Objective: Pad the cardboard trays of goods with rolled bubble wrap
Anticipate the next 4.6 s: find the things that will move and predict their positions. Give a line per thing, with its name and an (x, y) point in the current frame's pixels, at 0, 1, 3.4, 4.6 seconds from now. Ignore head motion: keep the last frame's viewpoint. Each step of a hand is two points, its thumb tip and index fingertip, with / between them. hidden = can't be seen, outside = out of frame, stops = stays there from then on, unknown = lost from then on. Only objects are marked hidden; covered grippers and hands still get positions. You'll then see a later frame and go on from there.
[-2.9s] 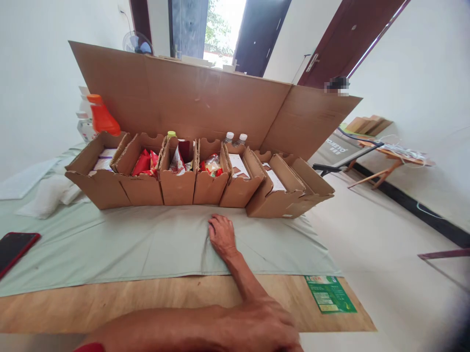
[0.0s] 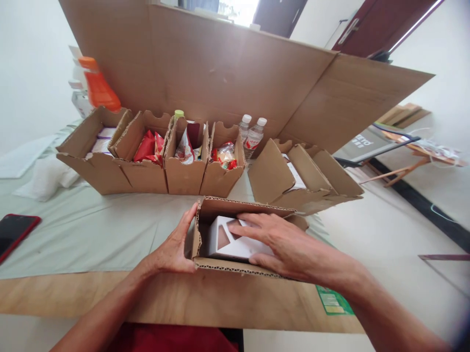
cardboard tray holding a white box: (246, 240) (245, 212) (247, 201) (247, 201)
white box with brown squares: (242, 242) (250, 209) (247, 195) (247, 195)
bubble wrap strip: (46, 180) (46, 180) (52, 192) (224, 271)
left hand: (204, 264)/(198, 204) (213, 233)/(199, 183) (74, 204)/(67, 196) (172, 252)/(173, 235)
right hand: (252, 250)/(231, 233) (276, 231)/(277, 229) (203, 268)/(200, 262) (287, 287)/(289, 276)

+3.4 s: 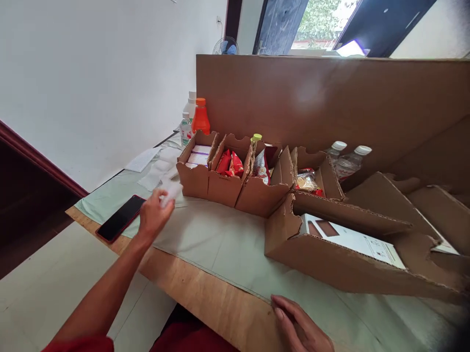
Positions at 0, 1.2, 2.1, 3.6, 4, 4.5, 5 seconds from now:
bubble wrap strip: (169, 190) (313, 331) (249, 299) (238, 261) (240, 270) (237, 279) (243, 278)
left hand: (173, 200)/(170, 193) (235, 270)/(236, 252) (230, 253)/(241, 237) (218, 280)/(223, 266) (217, 287)/(227, 277) (221, 291)/(230, 276) (221, 287)/(218, 269)
right hand: (275, 306)/(267, 297) outside outside/(233, 341) (248, 307)/(240, 294) (249, 304)/(242, 291) (246, 308)/(239, 291) (241, 289)/(236, 275)

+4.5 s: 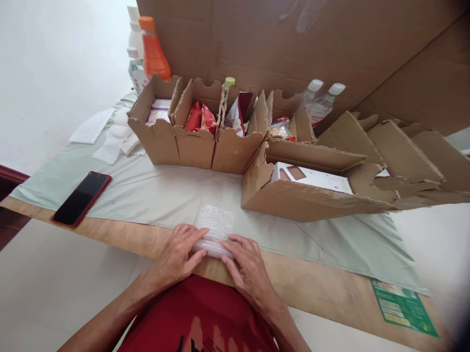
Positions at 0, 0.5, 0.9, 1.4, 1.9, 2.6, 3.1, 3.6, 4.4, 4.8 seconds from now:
cardboard tray holding a white box: (311, 185) (311, 185) (311, 185) (311, 185) (316, 193) (319, 190) (313, 191) (239, 183) (317, 209) (334, 207)
white box with brown squares: (312, 179) (312, 179) (312, 179) (312, 179) (312, 179) (314, 183) (316, 186) (251, 182) (320, 203) (334, 197)
bubble wrap strip: (213, 233) (217, 230) (234, 250) (363, 224) (291, 168) (301, 173) (283, 180) (222, 188) (323, 235) (361, 242)
left hand: (203, 245)/(210, 231) (202, 242)/(199, 227) (221, 250)/(217, 238) (283, 227)/(282, 182) (273, 191)/(280, 191) (271, 199)/(284, 179) (274, 203)/(253, 170) unknown
right hand: (227, 253)/(220, 241) (222, 239)/(217, 229) (237, 263)/(239, 234) (366, 240)/(369, 212) (295, 163)/(292, 169) (294, 179)/(279, 171) (344, 216)/(344, 205) (303, 220)/(306, 196) (360, 215)/(364, 194) unknown

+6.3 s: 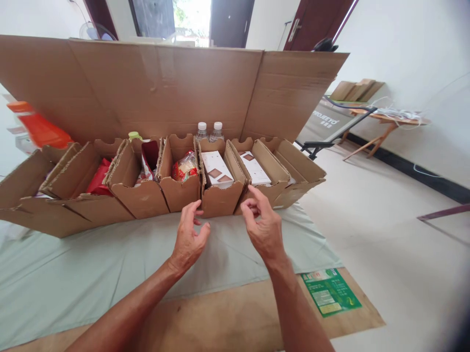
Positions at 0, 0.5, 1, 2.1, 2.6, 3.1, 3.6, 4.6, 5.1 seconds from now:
cardboard tray holding a white box: (220, 179) (220, 177) (221, 167) stops
cardboard tray holding a red snack bag: (180, 175) (180, 175) (180, 175) (182, 289) (213, 261) (218, 262) (267, 222) (262, 208) (262, 208)
left hand: (204, 223)/(201, 202) (203, 201)/(204, 192) (194, 241)/(201, 239) outside (133, 278)/(138, 277) (143, 320)/(150, 284) (198, 273)/(197, 238) (145, 273)/(151, 253) (5, 228)/outside
right hand: (244, 205)/(245, 186) (235, 192)/(233, 194) (190, 187)/(182, 174) (205, 229)/(198, 231) (252, 280)/(239, 271) (260, 276)/(248, 265) (289, 245)/(275, 235) unknown

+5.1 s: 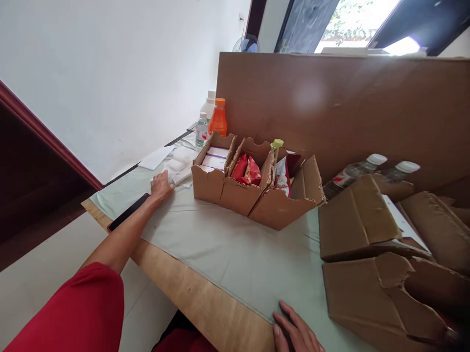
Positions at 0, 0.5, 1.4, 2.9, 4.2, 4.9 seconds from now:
bubble wrap strip: (169, 174) (183, 204) (308, 346) (305, 350) (287, 308) (292, 308)
left hand: (176, 180)/(171, 173) (191, 224)/(194, 226) (249, 293)/(251, 294) (257, 290)/(257, 277) (249, 339)/(246, 341) (252, 326)/(253, 308)

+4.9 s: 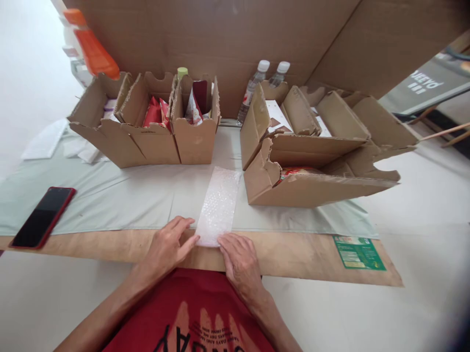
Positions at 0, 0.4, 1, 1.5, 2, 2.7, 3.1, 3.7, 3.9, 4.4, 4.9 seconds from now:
cardboard tray holding a red snack bag: (313, 173) (313, 173) (313, 173) (313, 173) (313, 173) (313, 173) (313, 173) (320, 177) (327, 173) (329, 168) (287, 187)
bubble wrap strip: (218, 207) (220, 210) (220, 213) (216, 220) (212, 223) (209, 234) (260, 242) (321, 149) (308, 153) (285, 159) (243, 172)
left hand: (194, 234)/(196, 223) (200, 228)/(205, 221) (203, 224)/(208, 220) (205, 233)/(210, 227) (202, 228)/(206, 223) (206, 238)/(207, 225) (233, 241)/(235, 216) (285, 194)/(306, 192) (284, 194)/(304, 193) (265, 194)/(257, 159) (244, 207)/(220, 176)
right hand: (224, 245)/(214, 241) (229, 245)/(224, 236) (227, 244)/(225, 231) (228, 248)/(227, 231) (226, 237)/(224, 223) (222, 247)/(223, 226) (278, 253)/(273, 242) (340, 152)/(325, 158) (279, 170)/(280, 175) unknown

